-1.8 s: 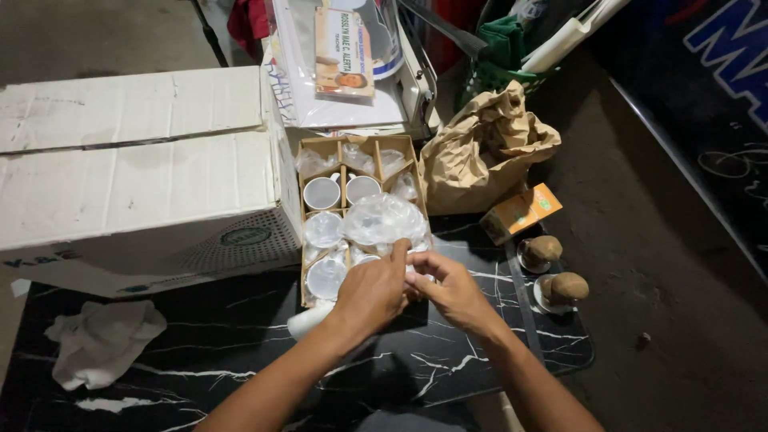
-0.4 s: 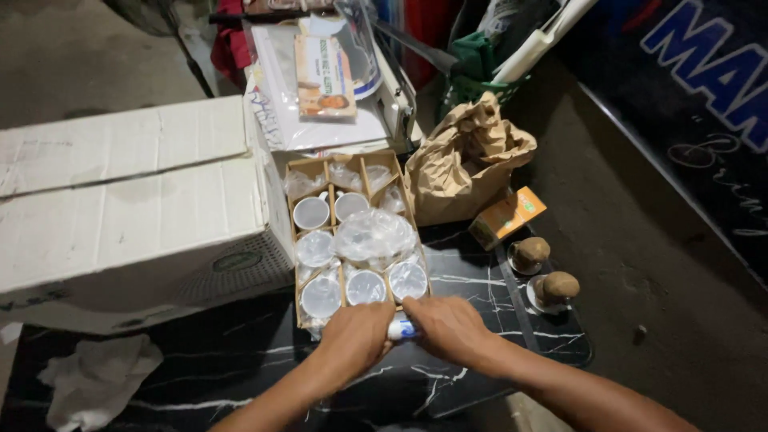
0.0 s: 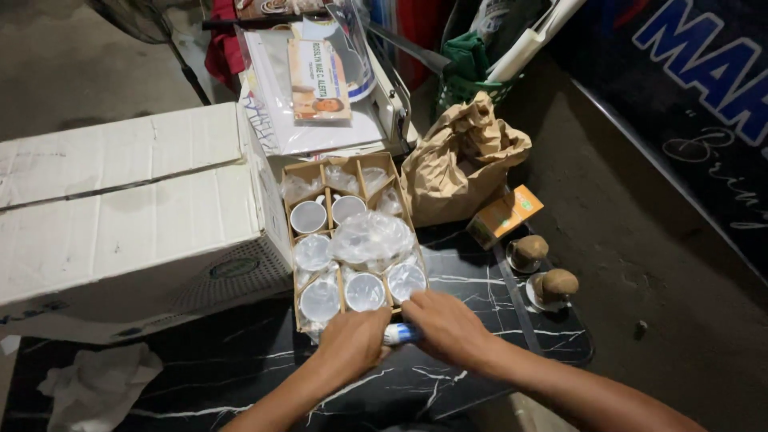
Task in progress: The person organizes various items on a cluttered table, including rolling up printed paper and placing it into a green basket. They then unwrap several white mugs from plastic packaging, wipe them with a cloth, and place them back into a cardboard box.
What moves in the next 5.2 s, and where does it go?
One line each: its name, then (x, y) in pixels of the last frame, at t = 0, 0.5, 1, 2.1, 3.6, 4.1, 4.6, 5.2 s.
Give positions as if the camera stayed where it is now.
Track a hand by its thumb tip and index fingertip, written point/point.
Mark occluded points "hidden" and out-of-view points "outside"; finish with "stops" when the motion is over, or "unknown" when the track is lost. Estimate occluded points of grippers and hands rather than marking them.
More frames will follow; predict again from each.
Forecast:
white paper roll with blue print: (398, 334) (397, 334) (405, 343) (580, 80) (509, 67) stops
white paper roll with black script lettering: (518, 53) (518, 53) (518, 53) (518, 53) (518, 53) (557, 25) outside (443, 218)
left hand: (386, 331)/(383, 318) (384, 334)/(380, 323) (390, 348)/(387, 336) (442, 248)/(436, 231) (413, 262)/(412, 255) (406, 277)/(405, 268) (427, 275)/(420, 260) (431, 201)/(429, 194)
right hand: (413, 340)/(409, 315) (418, 337)/(412, 319) (416, 357)/(415, 335) (596, 66)/(591, 61) (511, 48)/(520, 35) (538, 44)/(546, 46) outside (507, 257)/(515, 226)

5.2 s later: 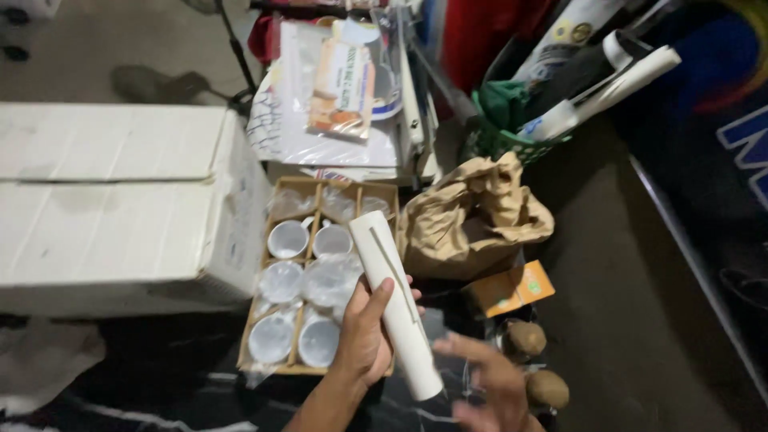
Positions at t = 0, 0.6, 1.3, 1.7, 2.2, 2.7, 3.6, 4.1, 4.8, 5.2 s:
white paper roll with black script lettering: (395, 306) (322, 396) (295, 423) (296, 420) (287, 414) (282, 376) (304, 329) (297, 350) (283, 355) (285, 359)
left hand: (387, 282)/(395, 265) (302, 375)/(288, 337) (266, 422)/(279, 413) outside outside outside (310, 357)/(311, 342) (314, 347)/(312, 342) (308, 352)/(309, 352) (308, 357)/(309, 352)
right hand: (446, 394)/(467, 357) (371, 353)/(362, 356) (387, 346)/(376, 351) (404, 332)/(392, 337) (404, 293)/(398, 292) (372, 240)/(375, 247) (336, 354)/(333, 335) (327, 352)/(328, 341) (326, 360)/(330, 354) (323, 367)/(332, 357)

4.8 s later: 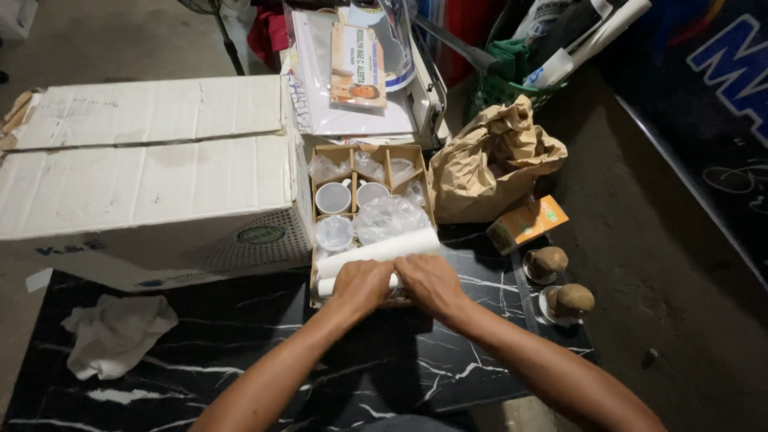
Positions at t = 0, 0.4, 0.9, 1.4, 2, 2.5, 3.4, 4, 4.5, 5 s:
white paper roll with black script lettering: (378, 263) (382, 263) (388, 264) (386, 267) (373, 270) (368, 274) (352, 271) (379, 286) (387, 295) (404, 300)
left hand: (384, 276)/(385, 276) (387, 276)/(387, 272) (389, 280)/(385, 276) (388, 290)/(384, 279) (386, 288)/(383, 279) (375, 285)/(371, 283) (373, 281)/(365, 267) (370, 292)/(368, 288) (379, 300)/(381, 293) (394, 301)/(395, 293)
right hand: (402, 278)/(404, 273) (402, 283)/(406, 276) (402, 281)/(405, 268) (400, 284)/(401, 271) (402, 283)/(403, 270) (408, 282)/(406, 276) (443, 259)/(459, 227) (420, 291)/(421, 283) (405, 307)/(404, 293) (417, 308)/(420, 293)

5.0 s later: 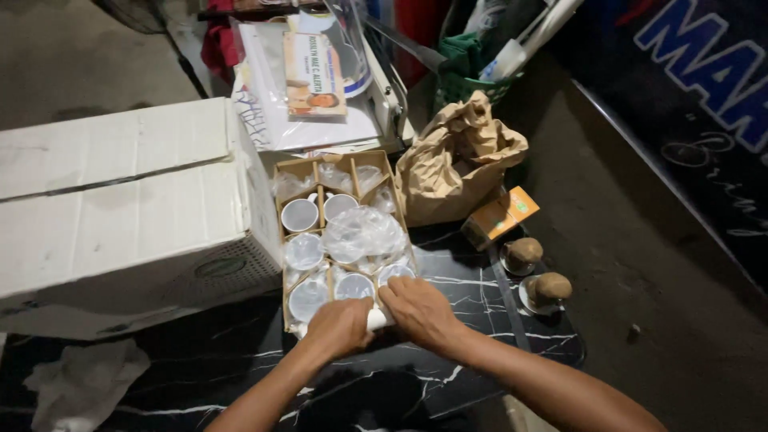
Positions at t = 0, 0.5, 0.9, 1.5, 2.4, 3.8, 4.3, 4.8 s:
white paper roll with black script lettering: (377, 317) (425, 291) (515, 245) (566, 40) hidden outside outside outside
long white paper roll: (546, 26) (546, 26) (546, 26) (546, 26) (546, 26) (509, 23) (501, 18) (506, 13)
left hand: (367, 319)/(367, 311) (420, 289)/(421, 281) (494, 265)/(489, 259) (529, 111)/(532, 91) (541, 8)/outside outside outside outside
right hand: (391, 324)/(392, 308) (443, 306)/(437, 284) (526, 244)/(508, 225) (563, 37)/(562, 35) (533, 50)/(541, 45) (523, 48)/(519, 49) (513, 60)/(528, 40) (481, 73)/(496, 51)

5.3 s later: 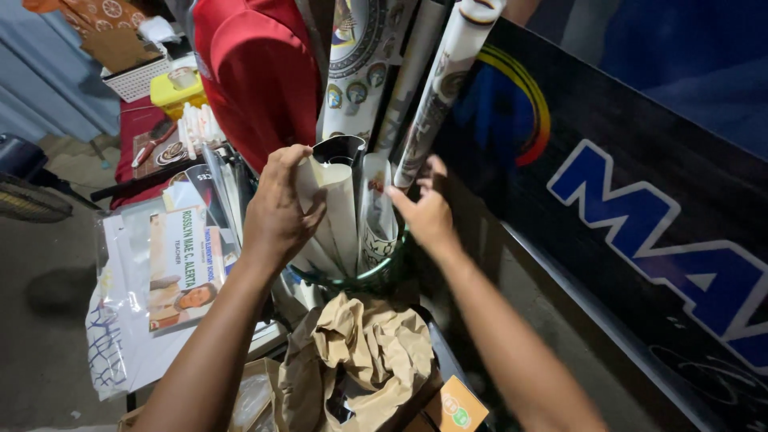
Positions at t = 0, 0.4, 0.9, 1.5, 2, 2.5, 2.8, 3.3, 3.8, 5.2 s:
white paper roll with black script lettering: (313, 210) (316, 211) (280, 231) stops
long white paper roll: (342, 216) (339, 216) (300, 204) stops
tall narrow printed poster roll: (444, 90) (392, 79) (355, 86) (410, 94) stops
wide poster roll with round emblems: (358, 72) (334, 73) (316, 81) (331, 91) stops
small translucent sheet roll: hidden hidden hidden (381, 241) (382, 229) (383, 216) (388, 212) (383, 221) (392, 229) hidden
left hand: (321, 194)/(304, 150) (323, 198)/(307, 152) (380, 268)/(388, 255) (353, 277)/(352, 266) (364, 279)/(359, 264) (363, 275)/(358, 268) (365, 272)/(364, 265) (364, 273)/(366, 261) (380, 274)/(380, 269) (338, 267)/(333, 225)
right hand: (393, 191)/(415, 169) (362, 159)/(373, 157) (345, 171)/(355, 163) (384, 160)/(410, 177) (377, 236)/(381, 232) (391, 197)/(393, 188) (398, 190)/(399, 181) (397, 212)/(389, 205) (407, 260)/(393, 251) (394, 261)/(404, 221)

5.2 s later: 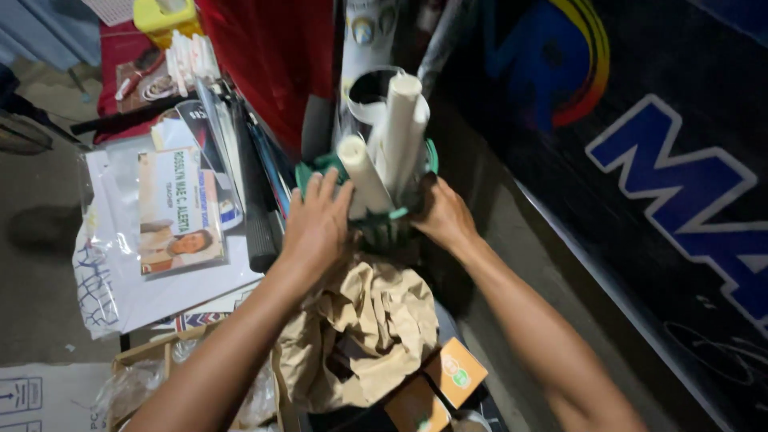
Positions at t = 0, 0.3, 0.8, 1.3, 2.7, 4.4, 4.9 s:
green plastic basket: (374, 218) (373, 218) (343, 247) stops
cardboard tray of white mugs: (192, 384) (192, 384) (192, 384) (192, 384) outside outside outside
left hand: (350, 225)/(348, 180) (365, 234)/(351, 190) outside outside outside outside unknown
right hand: (406, 222)/(419, 182) (404, 221)/(422, 181) (500, 394)/(512, 397) outside outside outside outside/(262, 420)

